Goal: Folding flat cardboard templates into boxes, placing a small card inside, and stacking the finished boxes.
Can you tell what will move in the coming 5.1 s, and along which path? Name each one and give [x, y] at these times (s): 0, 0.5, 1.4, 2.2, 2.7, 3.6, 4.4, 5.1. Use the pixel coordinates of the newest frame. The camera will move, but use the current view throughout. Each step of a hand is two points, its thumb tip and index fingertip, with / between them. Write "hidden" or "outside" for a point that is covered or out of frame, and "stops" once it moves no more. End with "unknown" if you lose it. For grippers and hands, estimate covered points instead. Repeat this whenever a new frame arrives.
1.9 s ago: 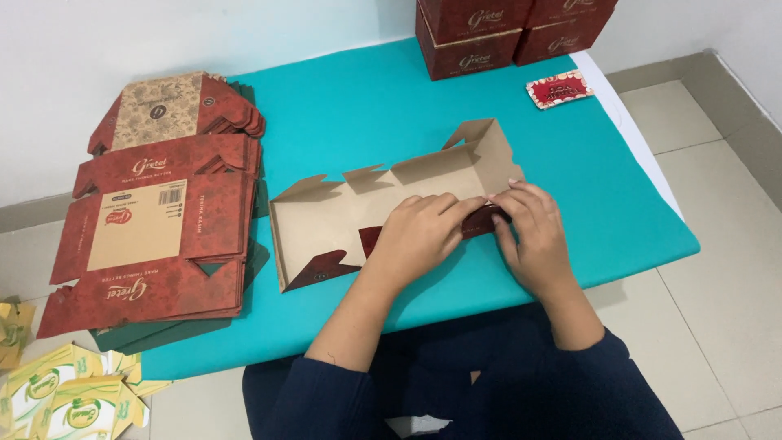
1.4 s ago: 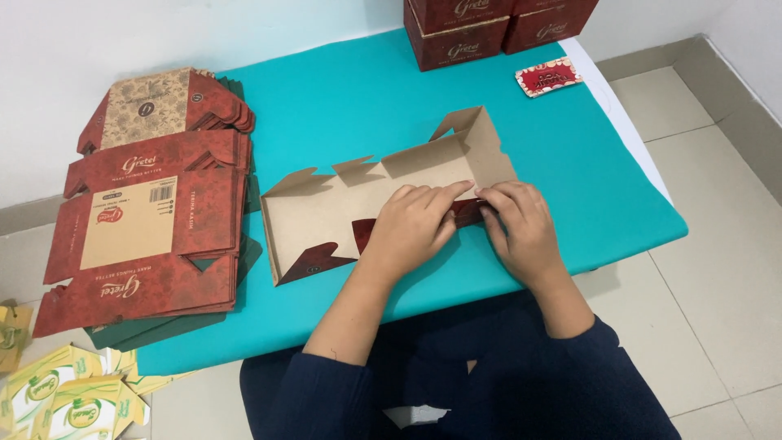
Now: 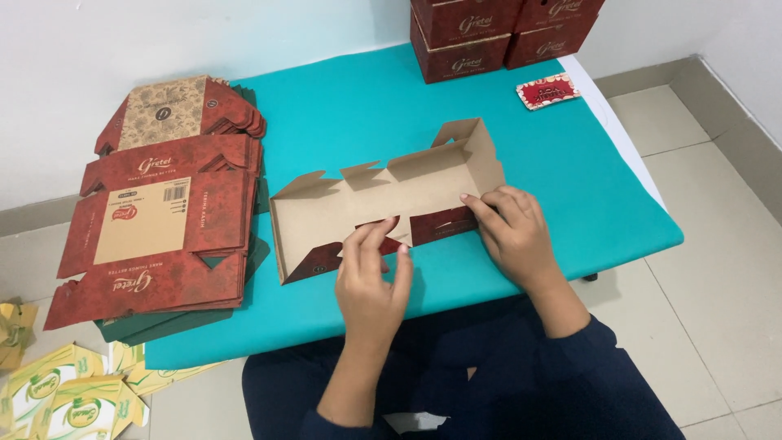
red and brown cardboard box: [389, 203] [393, 204] [412, 189] [409, 185] [409, 194] [420, 194] [405, 186] [412, 178]
left hand: [402, 246]/[392, 216] [395, 255]/[396, 248] [427, 225]/[436, 213] [434, 227]/[442, 216] [401, 242]/[390, 223] [393, 204]/[379, 197] [404, 242]/[399, 190] [421, 251]/[411, 239]
right hand: [477, 208]/[464, 197] [473, 214]/[466, 198] [475, 212]/[469, 197] [486, 213]/[475, 196] [520, 211]/[497, 199] [437, 272]/[438, 237] [437, 224]/[438, 209] [434, 227]/[422, 218]

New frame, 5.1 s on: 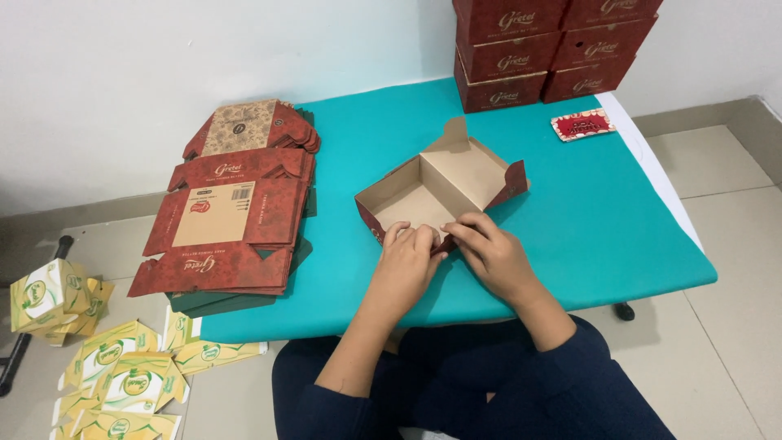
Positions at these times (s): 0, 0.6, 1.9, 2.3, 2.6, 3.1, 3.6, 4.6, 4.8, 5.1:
red and brown cardboard box: [440, 192] [450, 194] [465, 194] [464, 184] [469, 181] [467, 178] [462, 178] [461, 176] [464, 178] [456, 194]
left hand: [443, 259]/[435, 245] [453, 258]/[442, 246] [427, 246]/[431, 236] [424, 239]/[428, 223] [421, 235]/[417, 228] [423, 232]/[421, 227] [433, 233]/[430, 230] [457, 247]/[464, 232] [514, 260]/[520, 227] [401, 210]/[378, 195]
right hand: [456, 236]/[446, 227] [469, 249]/[459, 236] [475, 242]/[458, 226] [465, 235]/[445, 221] [473, 231]/[453, 213] [473, 228]/[451, 215] [470, 233]/[448, 218] [501, 230]/[498, 199] [512, 205]/[503, 182] [591, 153]/[586, 137]

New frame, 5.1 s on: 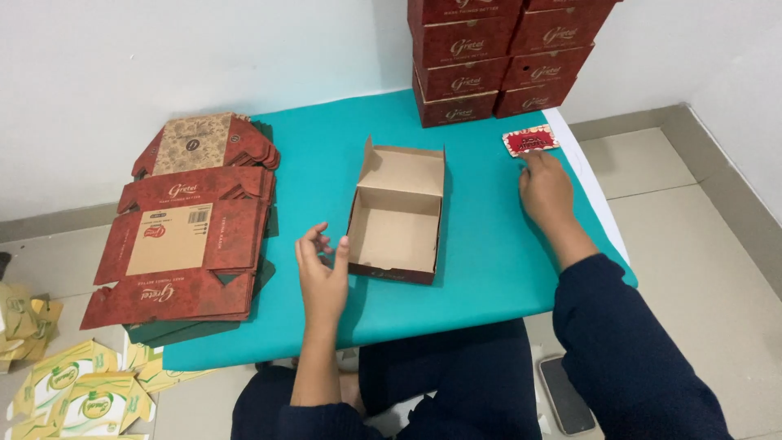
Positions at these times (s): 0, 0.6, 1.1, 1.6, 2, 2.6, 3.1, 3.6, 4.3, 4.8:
red and brown cardboard box: [398, 215] [398, 215] [398, 215] [398, 215] [398, 215] [408, 208] [418, 212] [423, 215] [422, 221] [420, 225]
small red thank-you card: [530, 139] [524, 139] [497, 142] [399, 250] [406, 237] stops
left hand: [349, 241]/[328, 227] [371, 263]/[354, 243] [350, 264]/[352, 247] [348, 264]/[353, 249] [322, 238]/[337, 232] [354, 187]/[351, 177] [389, 218]/[362, 174] [389, 224]/[366, 175] [382, 209]/[366, 169] [383, 213]/[367, 173]
right hand: [525, 175]/[520, 160] [531, 146]/[528, 144] [503, 141]/[497, 119] [404, 234]/[413, 236] [424, 195]/[425, 201] [465, 142]/[455, 134] [457, 195]/[462, 150] [470, 200]/[471, 160] [462, 206]/[469, 169] [463, 211]/[474, 179]

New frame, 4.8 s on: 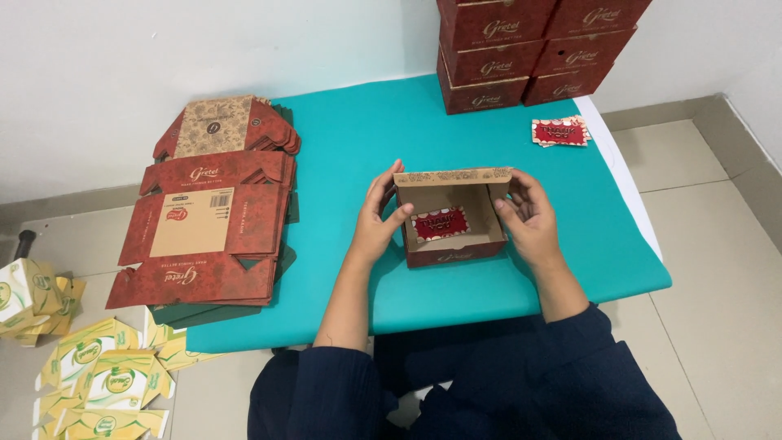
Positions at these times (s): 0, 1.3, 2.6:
red and brown cardboard box: [452, 218] [453, 201] [455, 195]
left hand: [415, 204]/[399, 161] [417, 233]/[413, 230] [418, 238]/[413, 228]
right hand: [497, 205]/[511, 171] [504, 220]/[508, 213] [493, 231]/[504, 220]

